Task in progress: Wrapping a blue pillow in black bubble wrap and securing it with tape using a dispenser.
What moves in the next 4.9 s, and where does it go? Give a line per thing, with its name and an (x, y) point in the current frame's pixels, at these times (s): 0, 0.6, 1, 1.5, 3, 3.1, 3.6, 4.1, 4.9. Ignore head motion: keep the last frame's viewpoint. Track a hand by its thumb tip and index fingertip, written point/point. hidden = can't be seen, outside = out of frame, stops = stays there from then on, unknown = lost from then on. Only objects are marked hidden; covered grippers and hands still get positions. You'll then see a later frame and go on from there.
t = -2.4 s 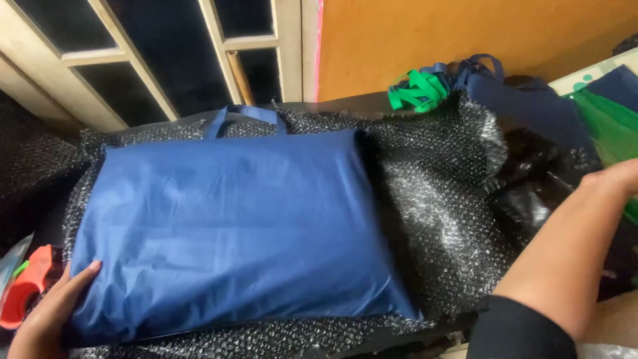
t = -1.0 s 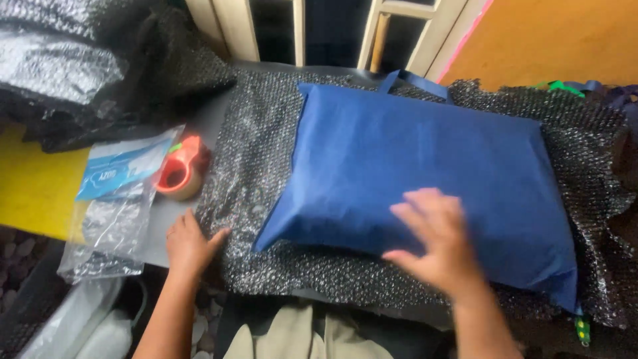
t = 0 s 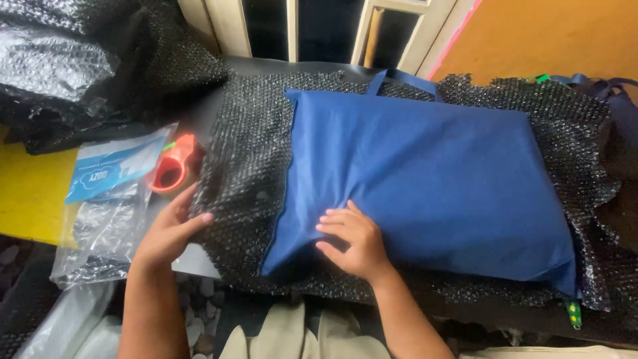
blue pillow in fabric bag: (419, 184) (456, 184) (456, 184) (456, 174) (465, 165) (468, 169) (467, 167) (474, 169) (401, 151)
black bubble wrap sheet: (244, 189) (325, 168) (323, 179) (319, 178) (326, 169) (328, 170) (328, 165) (333, 162) (608, 212)
left hand: (226, 219)/(211, 177) (357, 243)/(352, 203) (301, 218)/(288, 189) (276, 188)/(280, 178) (328, 235)/(315, 174) (331, 240)/(321, 176) (330, 247)/(323, 174) (338, 213)/(342, 160) (345, 187)/(345, 178)
right hand: (313, 243)/(318, 231) (353, 192)/(349, 186) (336, 221)/(338, 191) (325, 274)/(343, 201) (379, 252)/(399, 214) (370, 243)/(397, 209) (378, 225)/(384, 190) (541, 206)/(549, 207) outside

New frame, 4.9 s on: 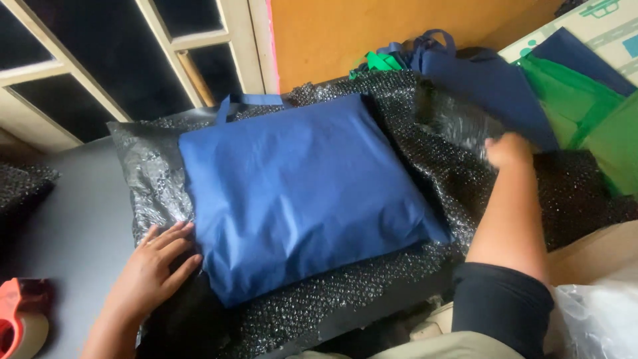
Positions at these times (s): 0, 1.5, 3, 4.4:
black bubble wrap sheet: (439, 170) (287, 242) (279, 231) (286, 217)
left hand: (197, 263)/(198, 251) (187, 251)/(190, 233) (210, 250)/(191, 209) (183, 247)/(185, 211)
right hand: (486, 139)/(504, 141) outside (219, 165)/(218, 174) (214, 213)/(219, 207)

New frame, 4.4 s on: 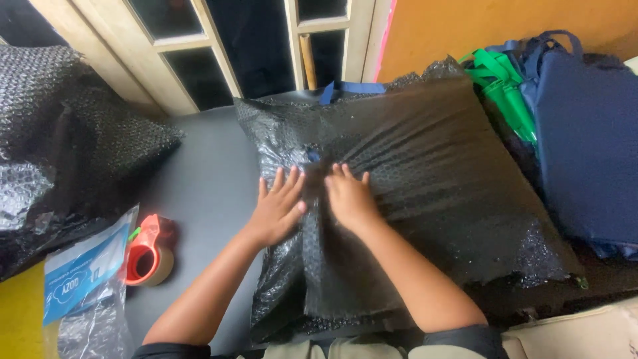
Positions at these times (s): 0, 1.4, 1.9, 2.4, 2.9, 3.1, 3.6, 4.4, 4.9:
black bubble wrap sheet: (399, 194) (408, 195) (410, 197) (397, 187) (392, 191) (385, 182) (389, 184) (400, 194) (395, 205)
orange tape dispenser: (150, 252) (150, 252) (150, 252) (150, 252) (150, 252) (150, 252) (150, 252) (155, 237) (156, 245)
left hand: (310, 204)/(307, 175) (298, 185)/(293, 150) (300, 180)/(296, 159) (309, 183)/(301, 161) (306, 182)/(298, 160) (307, 181)/(299, 157) (308, 182)/(298, 156) (183, 238)/(152, 218) (168, 270)/(158, 271)
right hand: (329, 180)/(329, 177) (275, 229)/(296, 186) (352, 183)/(358, 151) (486, 208)/(506, 185) (426, 83)/(446, 84) (420, 86)/(441, 87) (319, 191)/(317, 185) (304, 209)/(311, 186) (296, 223)/(312, 188)

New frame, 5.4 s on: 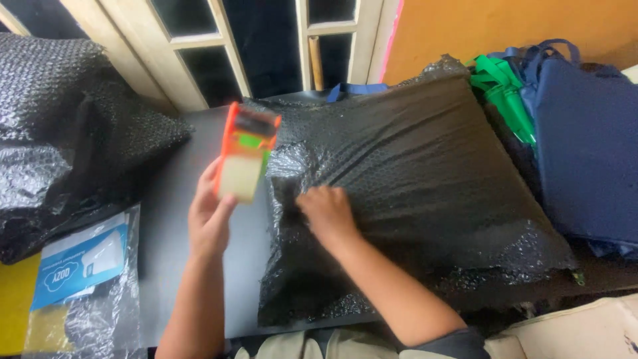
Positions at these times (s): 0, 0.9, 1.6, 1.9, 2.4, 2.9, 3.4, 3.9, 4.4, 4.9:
orange tape dispenser: (245, 153) (365, 157) (361, 160) (362, 160) (362, 159) (366, 164) (377, 169) (369, 171) (372, 183) (367, 179)
strip of clear tape: hidden hidden hidden hidden hidden hidden hidden hidden (439, 153) (402, 156)
left hand: (240, 195)/(236, 175) (350, 190)/(348, 184) (359, 196)/(354, 185) (363, 199)/(355, 188) (364, 194)/(353, 187) (361, 190)/(354, 184) (365, 199)/(357, 190) (365, 211)/(356, 195) (355, 208)/(356, 207) (355, 204)/(352, 204)
right hand: (306, 213)/(303, 202) (321, 214)/(328, 216) (375, 143)/(373, 129) (375, 140)/(373, 136) (370, 142)/(374, 137) (394, 160)/(392, 160) (385, 194)/(382, 191) (402, 187)/(406, 199) (455, 130)/(469, 122) (405, 141)/(409, 136)

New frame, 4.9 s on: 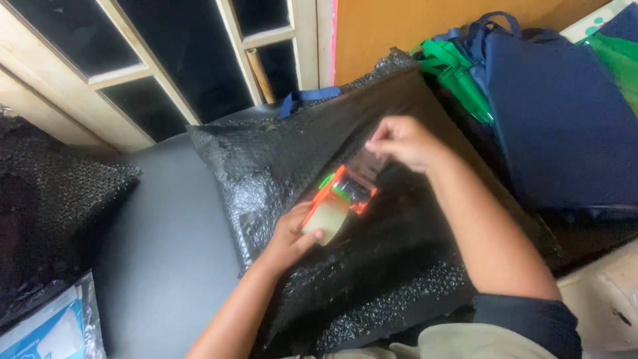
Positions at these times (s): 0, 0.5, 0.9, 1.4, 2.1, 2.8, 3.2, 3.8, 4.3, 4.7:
black bubble wrap sheet: (369, 204) (369, 204) (369, 204) (369, 204) (369, 204) (369, 204) (369, 204) (378, 201) (351, 197) (342, 216)
orange tape dispenser: (337, 202) (330, 210) (332, 215) (327, 213) (328, 215) (329, 214) (317, 212) (115, 307) (118, 339) (253, 301)
strip of clear tape: (369, 162) (377, 151) (283, 149) (274, 184) (254, 190) (265, 178) (273, 165) stops
left hand: (329, 233)/(326, 230) (323, 240)/(321, 238) (324, 248)/(322, 242) (314, 248)/(313, 244) (312, 248)/(313, 243) (313, 248)/(316, 240) (287, 240)/(307, 233) outside/(130, 347) outside (242, 343)/(247, 331)
right hand: (368, 149)/(371, 143) (398, 132)/(406, 128) (288, 153)/(294, 141) (272, 191)/(280, 175) (270, 191)/(249, 199) (278, 185)/(266, 178) (327, 139)/(304, 124) (379, 283)/(360, 222) (341, 247)/(326, 201) (351, 289)/(344, 241)

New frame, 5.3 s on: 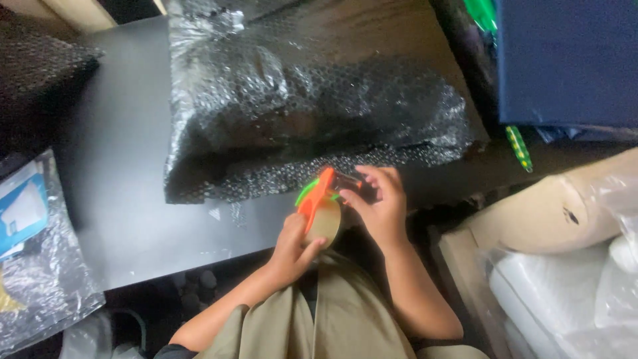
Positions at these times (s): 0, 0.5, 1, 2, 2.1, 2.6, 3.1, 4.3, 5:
orange tape dispenser: (322, 206) (337, 212) (355, 239) (389, 293) (388, 293) (381, 284) (360, 256) (356, 230) (358, 252)
strip of clear tape: hidden hidden hidden (442, 275) (438, 274) (407, 272) (442, 254) (483, 201) (483, 201)
left hand: (324, 239)/(315, 231) (345, 247)/(324, 241) (351, 274)/(331, 256) (366, 308)/(363, 303) (370, 311)/(364, 303) (365, 301)/(341, 298) (342, 279)/(321, 278) (356, 267)/(341, 249) (347, 285)/(338, 257)
right hand: (339, 192)/(359, 175) (361, 212)/(367, 219) (392, 249)/(405, 257) (445, 270)/(459, 280) (440, 269)/(456, 278) (403, 266)/(414, 283) (445, 243)/(449, 244) (391, 223)/(405, 218) (384, 252)/(401, 259)

